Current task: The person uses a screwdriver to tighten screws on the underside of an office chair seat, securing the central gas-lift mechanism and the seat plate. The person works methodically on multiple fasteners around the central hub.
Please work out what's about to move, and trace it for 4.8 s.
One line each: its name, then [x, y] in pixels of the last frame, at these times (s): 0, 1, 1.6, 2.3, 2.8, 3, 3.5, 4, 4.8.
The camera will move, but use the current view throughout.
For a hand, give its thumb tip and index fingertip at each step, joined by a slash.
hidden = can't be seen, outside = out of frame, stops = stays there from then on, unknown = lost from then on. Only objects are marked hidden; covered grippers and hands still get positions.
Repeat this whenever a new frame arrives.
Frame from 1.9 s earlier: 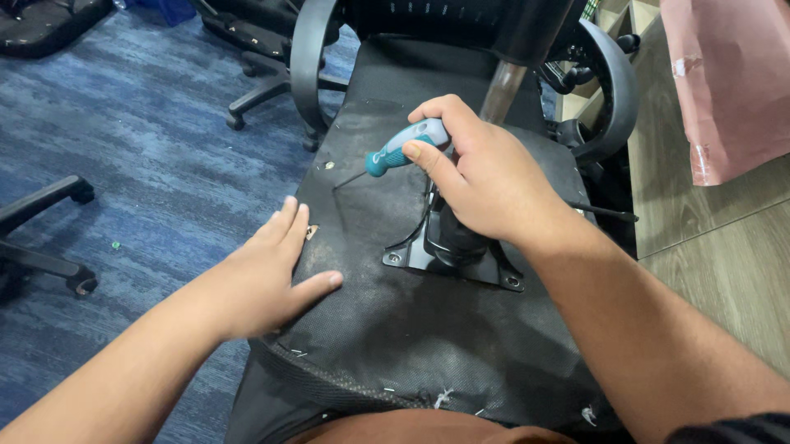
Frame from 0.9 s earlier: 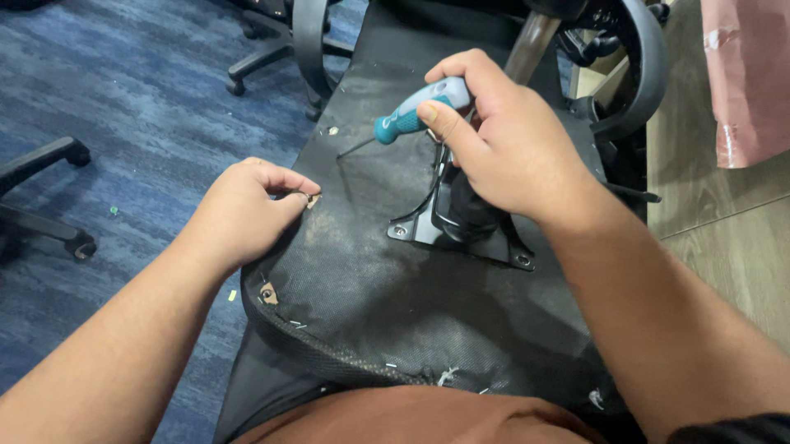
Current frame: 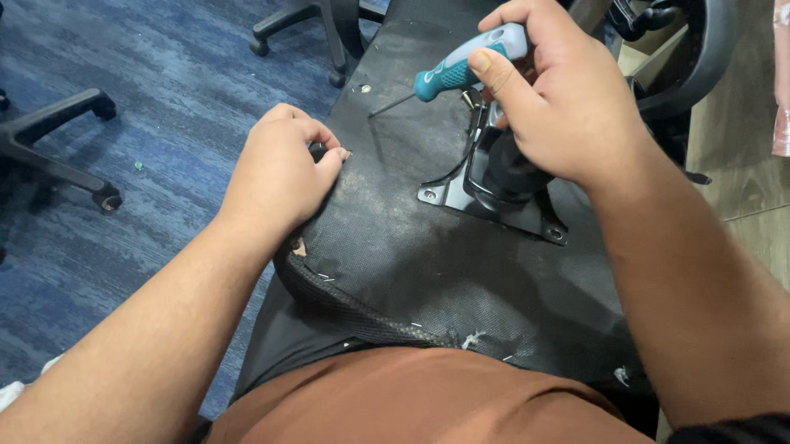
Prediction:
teal and grey screwdriver: [444, 76] [444, 73] [422, 83] [362, 61] [353, 58] [348, 56] [371, 48] [346, 58] [371, 52]
left hand: [340, 155]/[332, 151] [350, 175]/[336, 146] [346, 181]/[343, 150] [346, 177]/[342, 153] [355, 187]/[343, 149] [354, 190]/[338, 154] [339, 170]/[344, 157] [344, 172]/[349, 159] [346, 174]/[353, 162]
right hand: [476, 60]/[481, 35] [502, 41]/[491, 26] [463, 48]/[459, 29] [362, 6]/[371, 18] outside outside/[339, 7] outside [327, 5]/outside outside

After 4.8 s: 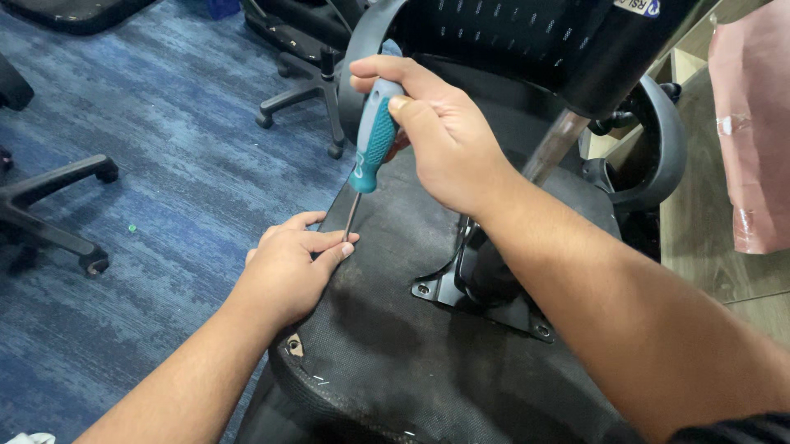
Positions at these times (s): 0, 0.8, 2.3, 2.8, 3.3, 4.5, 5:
right hand: [383, 98]/[357, 79] [382, 103]/[361, 86] [389, 103]/[376, 83] [388, 103]/[381, 82] [392, 108]/[386, 87] [406, 105]/[390, 95] [396, 100]/[387, 79]

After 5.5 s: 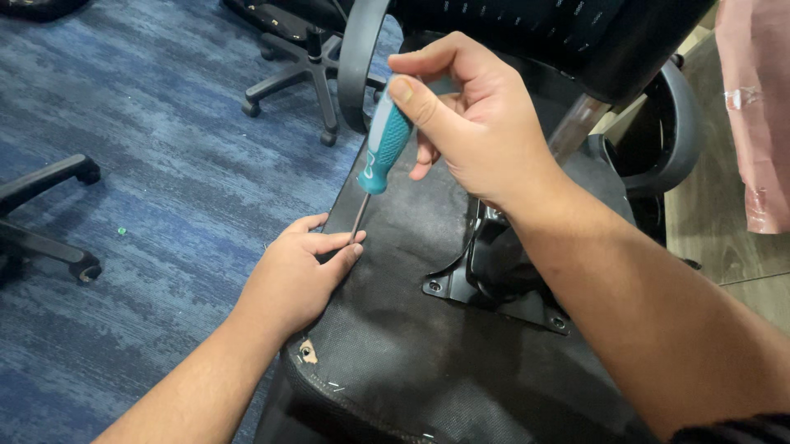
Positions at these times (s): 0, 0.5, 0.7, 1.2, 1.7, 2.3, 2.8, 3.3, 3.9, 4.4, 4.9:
right hand: [402, 86]/[395, 69] [392, 94]/[384, 76] [399, 99]/[376, 75] [405, 93]/[397, 75] [396, 110]/[388, 79] [392, 101]/[380, 78] [386, 96]/[375, 77] [382, 107]/[380, 81] [411, 93]/[388, 74] [397, 90]/[389, 66] [398, 78]/[406, 68]

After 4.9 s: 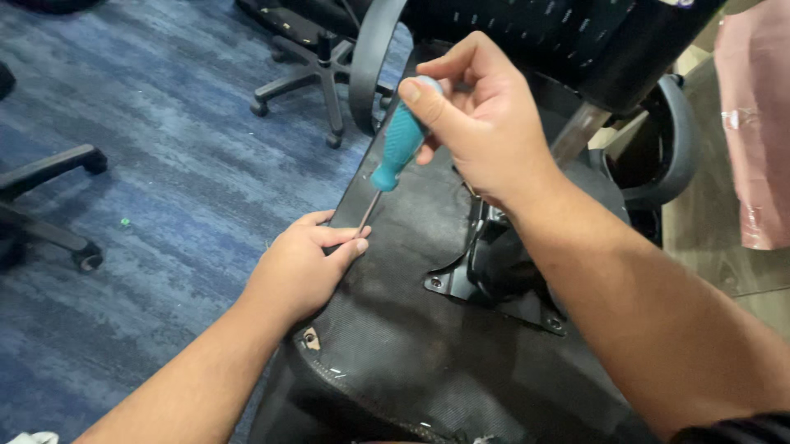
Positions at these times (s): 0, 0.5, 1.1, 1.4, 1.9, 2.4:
left hand: [360, 247]/[363, 232] [359, 245]/[361, 230] [360, 244]/[351, 238] [358, 243]/[350, 239] [410, 196]/[373, 114] [426, 167]/[421, 77]
right hand: [410, 81]/[418, 72] [404, 91]/[398, 73] [409, 93]/[391, 69] [415, 101]/[397, 78] [417, 121]/[406, 90] [432, 147]/[431, 96]

